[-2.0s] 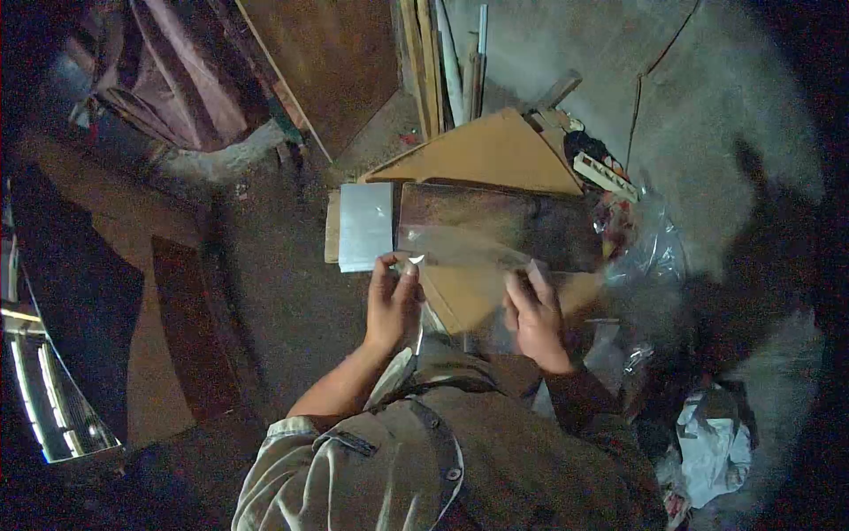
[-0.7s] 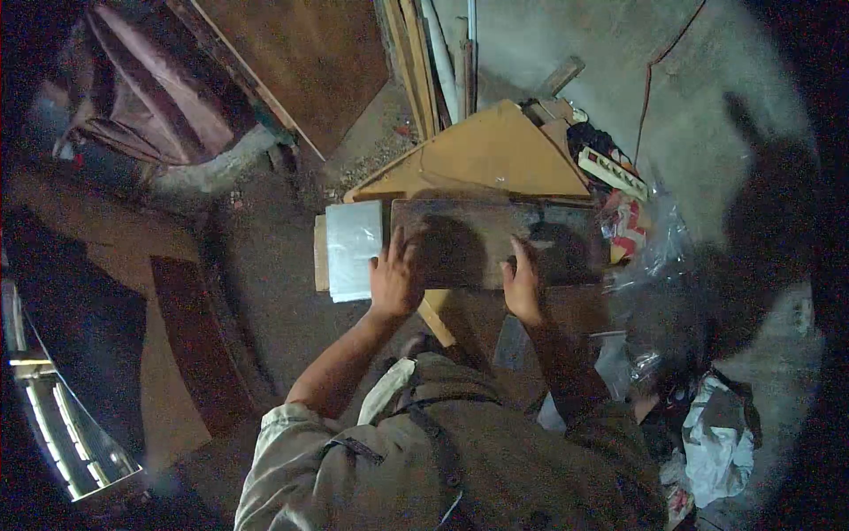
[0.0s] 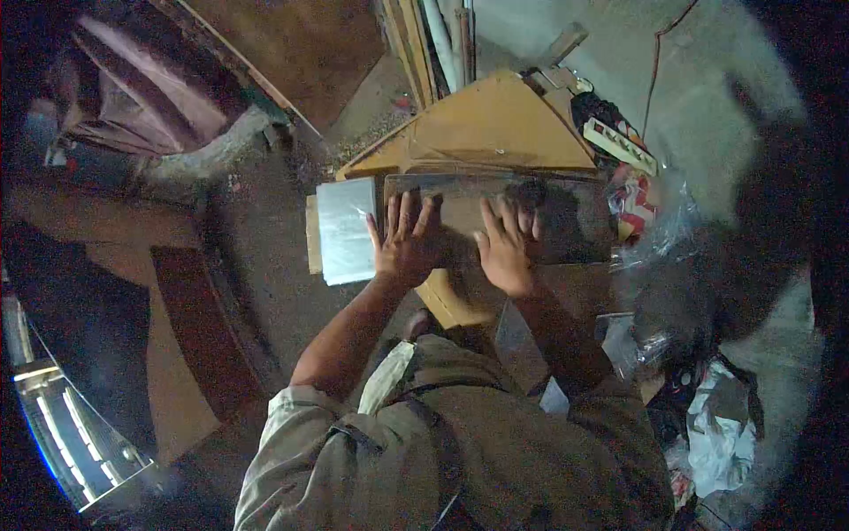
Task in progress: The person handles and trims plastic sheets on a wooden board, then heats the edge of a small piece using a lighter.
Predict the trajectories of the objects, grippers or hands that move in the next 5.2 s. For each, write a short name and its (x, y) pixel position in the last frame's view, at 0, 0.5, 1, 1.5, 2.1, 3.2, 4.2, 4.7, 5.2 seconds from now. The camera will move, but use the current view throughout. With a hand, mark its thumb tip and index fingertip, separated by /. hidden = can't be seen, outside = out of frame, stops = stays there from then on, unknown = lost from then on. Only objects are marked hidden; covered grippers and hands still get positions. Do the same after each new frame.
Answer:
small black cutter: (540, 194) (540, 194) (555, 194) (570, 194) (549, 246) (513, 370) (564, 195) (561, 188) (557, 191)
left hand: (439, 248)/(428, 200) (444, 261)/(437, 215) unknown
right hand: (481, 232)/(487, 199) (506, 227)/(517, 208) (547, 189)/(558, 183) (562, 187)/(569, 182) (563, 262)/(561, 259) (528, 378)/(514, 364) (557, 188)/(563, 182) (554, 186)/(562, 185) (560, 204)/(567, 205)

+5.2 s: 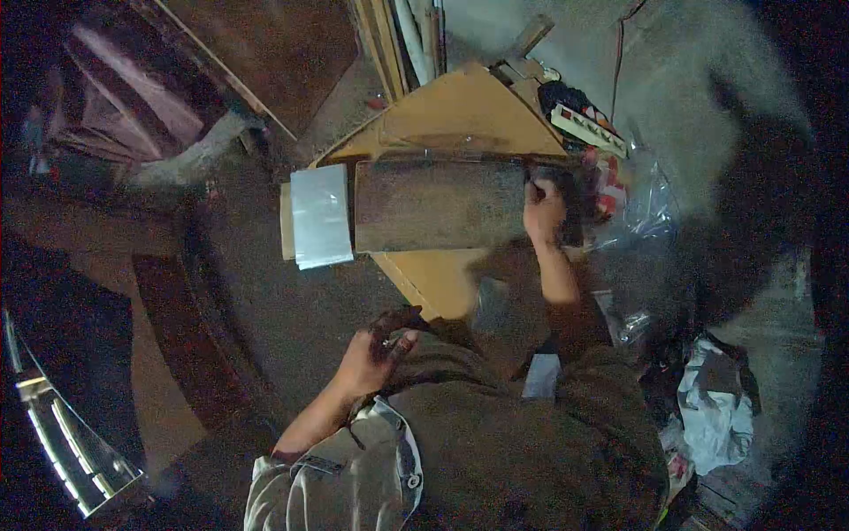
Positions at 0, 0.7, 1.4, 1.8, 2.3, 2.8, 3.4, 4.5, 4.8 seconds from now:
small clear plastic piece: hidden (492, 302) (500, 309) (466, 332) (457, 346) (466, 304) (453, 269) (429, 267) (425, 260)
left hand: (413, 335)/(412, 315) (424, 360)/(427, 339) (435, 356)/(435, 332) (455, 340)/(460, 321) (443, 343)/(444, 340) (407, 324)/(400, 306) (397, 288)/(382, 245) (398, 295)/(390, 260) (439, 297)/(428, 262)
right hand: (528, 184)/(535, 185) (506, 310)/(522, 292) (512, 306)/(523, 285) (472, 345)/(476, 322) (467, 349)/(463, 343) (475, 300)/(476, 298) (463, 261)/(465, 256) (444, 271)/(451, 266) (446, 271)/(450, 260)

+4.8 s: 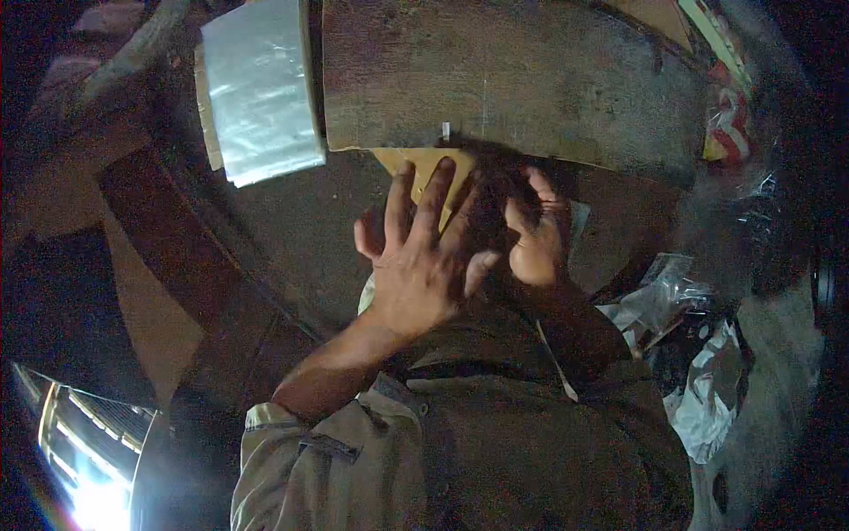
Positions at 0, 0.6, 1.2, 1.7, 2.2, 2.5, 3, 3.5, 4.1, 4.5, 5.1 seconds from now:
small black cutter: (657, 58) (657, 58) (657, 58) (657, 58) (657, 58) (657, 58) (671, 68) (546, 132) (514, 147) (511, 146) (675, 87)
left hand: (486, 251)/(474, 182) (507, 233)/(487, 155) (512, 237)/(489, 160) (511, 230)/(494, 157) (505, 227)/(489, 157) (503, 224)/(490, 154) (506, 226)/(490, 154) (501, 226)/(487, 156) (499, 223)/(489, 156) (497, 222)/(490, 156) (503, 221)/(495, 152)
right hand: (503, 194)/(508, 167) (526, 179)/(551, 128) (528, 185)/(549, 132) (529, 183)/(551, 128) (531, 184)/(550, 130) (580, 157)/(594, 122) (660, 53)/(672, 55) (562, 149)/(567, 131) (531, 154)/(527, 141) (525, 151)/(522, 135) (662, 82)/(667, 78)

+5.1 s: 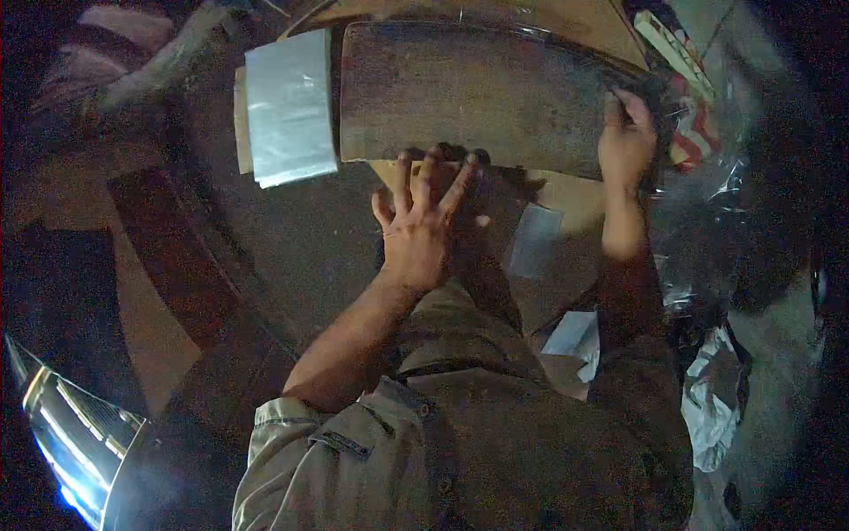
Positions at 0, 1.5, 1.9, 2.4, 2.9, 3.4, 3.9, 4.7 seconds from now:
large clear plastic sheet: (462, 93) (469, 207) (481, 302) (474, 429) (456, 483) (433, 467) (423, 437) (423, 469)
left hand: (480, 220)/(469, 161) (389, 254)/(445, 244) (331, 333)/(415, 323) (286, 426)/(387, 388) (283, 456)/(392, 420) (287, 432)/(385, 408) (246, 425)/(372, 369) (272, 461)/(383, 389)
right hand: (608, 95)/(614, 92) (509, 264)/(509, 256) (590, 314)/(583, 299) (597, 433)/(608, 408) (581, 491)/(597, 441) (498, 464)/(496, 453) (600, 431)/(597, 397) (482, 473)/(494, 459)

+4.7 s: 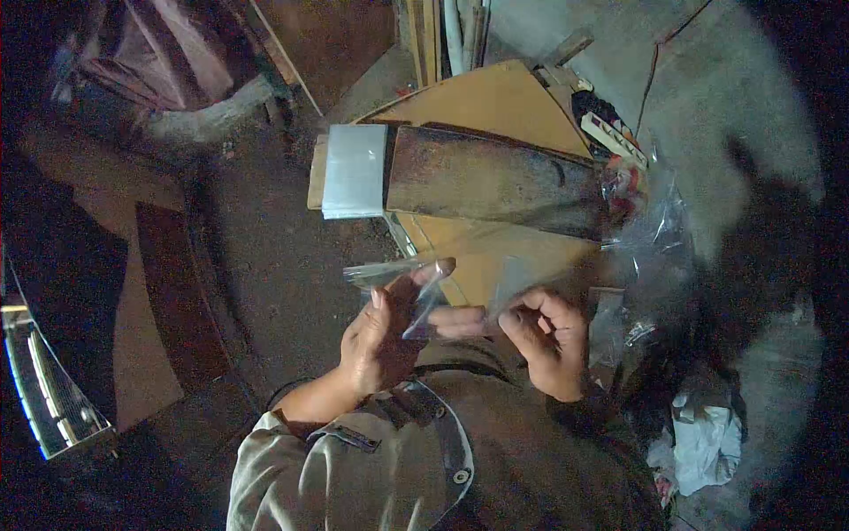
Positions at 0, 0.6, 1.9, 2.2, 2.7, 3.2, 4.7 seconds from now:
large clear plastic sheet: (467, 295) (466, 293) (441, 329) (421, 179) (453, 177) (454, 173) (461, 176)
left hand: (370, 285)/(438, 266) (367, 286)/(437, 276) (375, 347)/(420, 347) (328, 142)/(327, 127) (426, 223)/(424, 187) (417, 192)/(422, 152) (420, 205)/(433, 169)
right hand: (502, 324)/(507, 309) (508, 318)/(508, 317) (525, 311)/(510, 294) (513, 199)/(514, 204) (496, 158)/(508, 150) (472, 191)/(488, 162) (485, 188)/(495, 157)

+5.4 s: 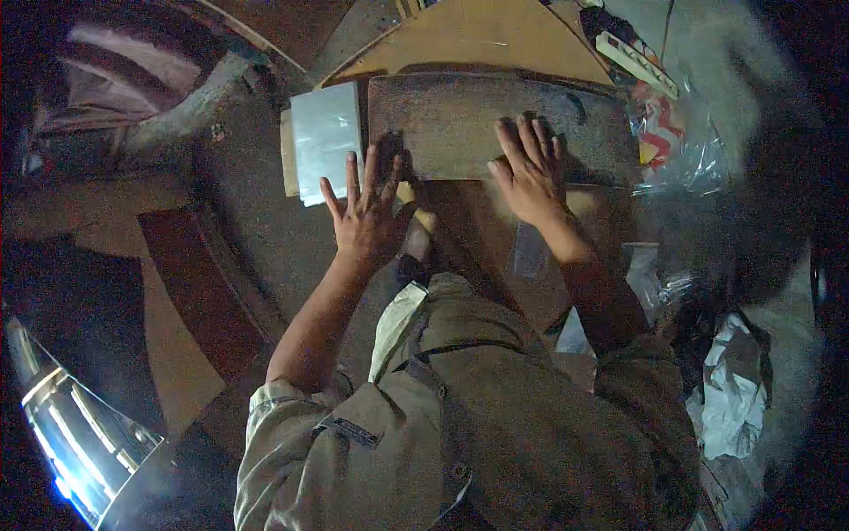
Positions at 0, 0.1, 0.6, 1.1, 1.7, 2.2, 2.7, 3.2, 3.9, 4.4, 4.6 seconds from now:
small clear plastic piece: (529, 248) (529, 248) (529, 248) (534, 240) (538, 237) (534, 241) (550, 246) (528, 271) (510, 279) (512, 277) (508, 272)
left hand: (410, 204)/(400, 160) (408, 207)/(397, 163) (438, 291)/(430, 253) (445, 293)/(439, 258) (466, 297)/(471, 261) (511, 300)/(515, 270) (509, 300)/(512, 272) (511, 278)/(517, 263) (507, 276)/(505, 276) (492, 273)/(503, 258) (497, 276)/(506, 253)
right hand: (496, 164)/(504, 125) (498, 165)/(507, 126) (537, 250)/(553, 239) (541, 246)/(551, 242) (551, 236)/(559, 237) (553, 247)/(566, 238) (562, 253)/(567, 254) (537, 278)/(535, 266) (523, 281)/(519, 280) (514, 283)/(516, 275) (520, 275)/(518, 274)

